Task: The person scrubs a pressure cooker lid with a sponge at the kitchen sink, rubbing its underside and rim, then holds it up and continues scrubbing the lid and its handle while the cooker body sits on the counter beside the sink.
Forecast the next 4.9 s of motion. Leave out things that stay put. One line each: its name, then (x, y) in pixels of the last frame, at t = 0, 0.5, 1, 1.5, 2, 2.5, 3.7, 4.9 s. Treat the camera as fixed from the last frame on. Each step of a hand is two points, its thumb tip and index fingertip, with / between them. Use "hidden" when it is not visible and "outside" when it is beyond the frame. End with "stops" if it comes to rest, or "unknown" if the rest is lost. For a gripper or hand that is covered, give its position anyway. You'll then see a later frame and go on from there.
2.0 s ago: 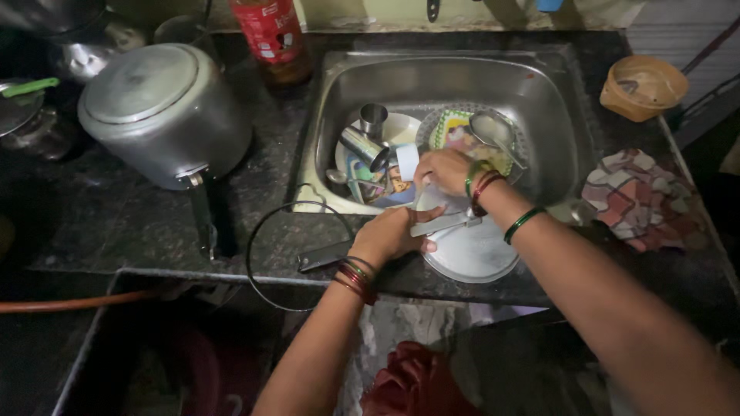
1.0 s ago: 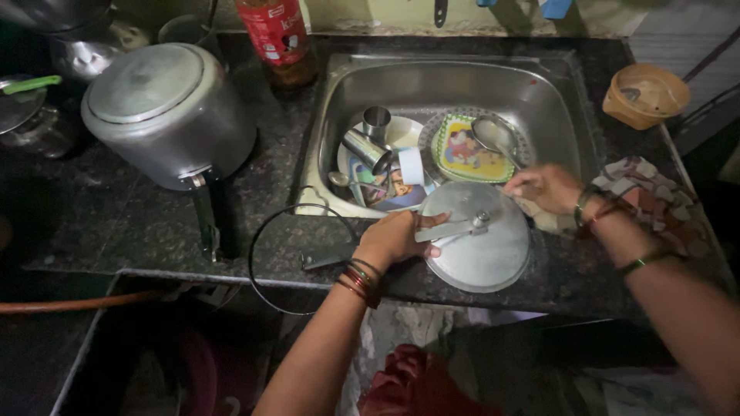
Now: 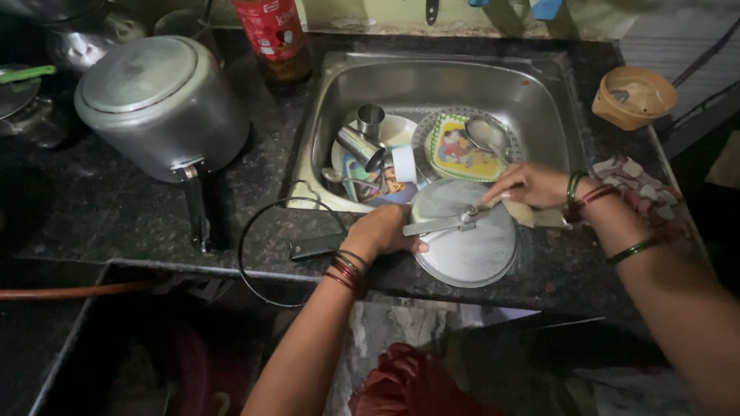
beige scrubbing sponge: (518, 210) (443, 210) (444, 209) (491, 193) (487, 195) (443, 209) (493, 208) (435, 204)
left hand: (423, 253)/(414, 218) (425, 255)/(405, 229) (424, 256)/(404, 232) (424, 255)/(406, 233) (424, 254)/(407, 231) (425, 253)/(402, 222) (424, 255)/(405, 226) (430, 251)/(412, 208)
right hand: (500, 203)/(480, 203) (430, 218)/(422, 217) (428, 221)/(420, 218) (463, 182)/(456, 175) (462, 186)/(452, 181) (430, 211)/(420, 207) (462, 209)/(453, 208) (421, 208)/(412, 201)

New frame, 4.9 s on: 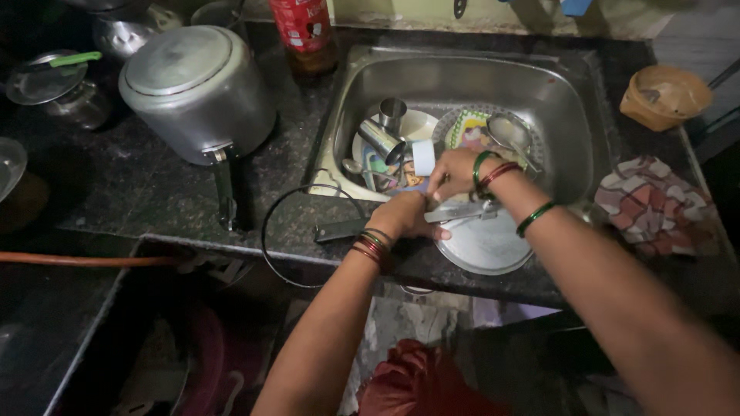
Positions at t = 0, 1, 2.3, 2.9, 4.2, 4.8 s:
beige scrubbing sponge: (456, 195) (516, 201) (531, 199) (514, 227) (477, 224) (476, 220)
right hand: (441, 198)/(433, 192) (510, 197)/(502, 190) (532, 195)/(515, 191) (517, 233)/(502, 225) (474, 258)/(452, 247) (473, 257)/(451, 246)

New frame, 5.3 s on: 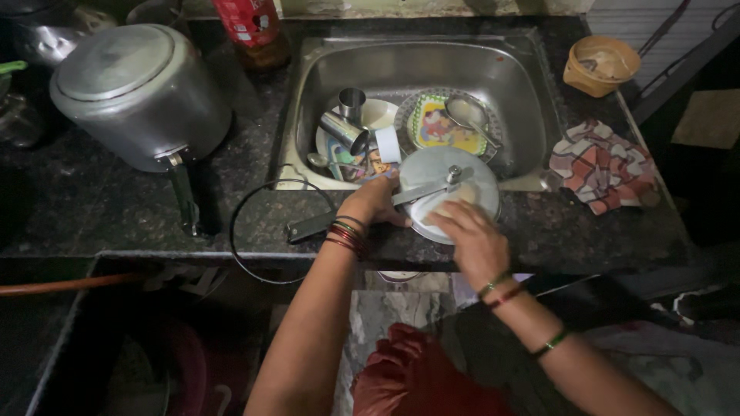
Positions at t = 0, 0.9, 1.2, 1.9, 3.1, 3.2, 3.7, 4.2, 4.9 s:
beige scrubbing sponge: (460, 201) (475, 207) (481, 190) (437, 181) (425, 189) (430, 181) (453, 203) (449, 192) (422, 201)
left hand: (406, 228)/(399, 180) (407, 228)/(398, 188) (408, 227)/(399, 183) (404, 226)/(394, 185) (397, 214)/(388, 173) (399, 217)/(386, 174) (406, 226)/(386, 173) (407, 225)/(385, 173) (393, 211)/(385, 172)
right hand: (464, 232)/(431, 217) (476, 228)/(450, 219) (469, 211)/(450, 198) (434, 199)/(423, 177) (419, 209)/(411, 181) (425, 203)/(416, 176) (445, 215)/(430, 195) (435, 214)/(420, 195) (407, 234)/(398, 216)

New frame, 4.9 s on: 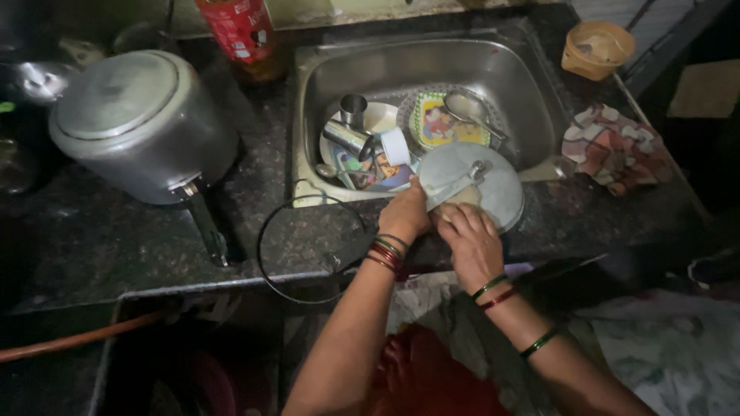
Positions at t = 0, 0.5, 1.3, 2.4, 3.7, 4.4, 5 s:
beige scrubbing sponge: (461, 201) (492, 210) (463, 215) (472, 229) (482, 222) (489, 180) (472, 185)
left hand: (425, 213)/(411, 174) (418, 242)/(421, 197) (405, 243)/(426, 192) (417, 246)/(425, 188) (423, 243)/(424, 188) (415, 226)/(422, 197) (417, 223)/(419, 201)
right hand: (450, 235)/(438, 219) (505, 233)/(479, 209) (445, 237)/(436, 212) (467, 252)/(451, 225) (487, 243)/(456, 226) (488, 204)/(491, 177) (471, 210)/(472, 185)

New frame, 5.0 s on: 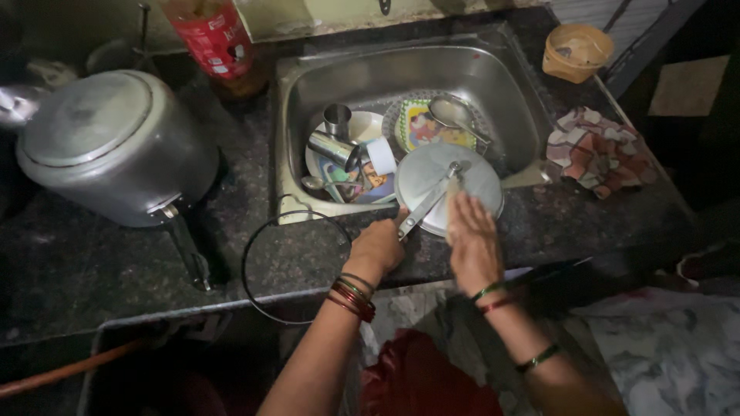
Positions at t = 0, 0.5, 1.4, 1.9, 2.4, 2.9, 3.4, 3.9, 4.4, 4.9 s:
beige scrubbing sponge: (456, 196) (475, 163) (463, 191) (463, 177) (454, 182) (468, 170) (459, 185) (441, 203) (447, 196) (478, 163)
left hand: (402, 238)/(404, 215) (399, 235)/(403, 213) (404, 238)/(405, 211) (406, 238)/(404, 209) (406, 229)/(400, 225) (401, 221)/(398, 229) (401, 221)/(398, 232) (398, 229)/(399, 220) (395, 231)/(398, 212) (400, 226)/(398, 228)
right hand: (456, 222)/(456, 196) (468, 186)/(473, 162) (451, 227)/(463, 196) (454, 212)/(463, 178) (438, 211)/(447, 185) (461, 185)/(463, 173) (448, 193)/(457, 184) (426, 220)/(437, 210) (438, 209)/(445, 198) (471, 171)/(481, 158)

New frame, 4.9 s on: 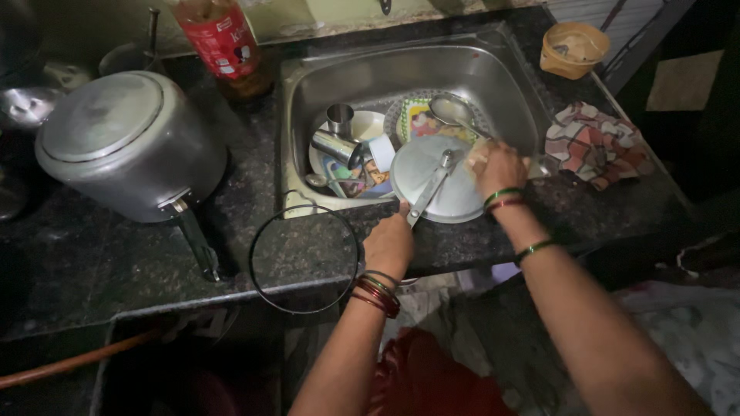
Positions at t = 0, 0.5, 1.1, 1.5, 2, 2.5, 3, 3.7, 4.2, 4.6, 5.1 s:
pressure cooker lid with black handle: (442, 179) (442, 177) (444, 178) (444, 179) (443, 179) (443, 181) (444, 181) (445, 180) (445, 182) (453, 188) (455, 196)
beige scrubbing sponge: (480, 155) (476, 158) (475, 177) (456, 199) (473, 160) (475, 152) (447, 199) (426, 213) (427, 211) (464, 198) (473, 200)
left hand: (404, 217)/(402, 219) (403, 214)/(401, 224) (405, 223)/(403, 210) (404, 215)/(400, 229) (407, 222)/(403, 217) (407, 224)/(401, 225) (401, 223)/(400, 222) (403, 217)/(402, 229) (402, 227)/(404, 218) (408, 235)/(408, 211) (360, 273)/(345, 248)
right hand: (473, 163)/(483, 151) (479, 170)/(483, 158) (486, 182)/(470, 166) (464, 220)/(459, 190) (469, 179)/(475, 147) (473, 167)/(477, 142) (456, 202)/(448, 186) (436, 218)/(420, 196) (440, 214)/(421, 195) (472, 191)/(462, 180) (481, 193)/(474, 180)

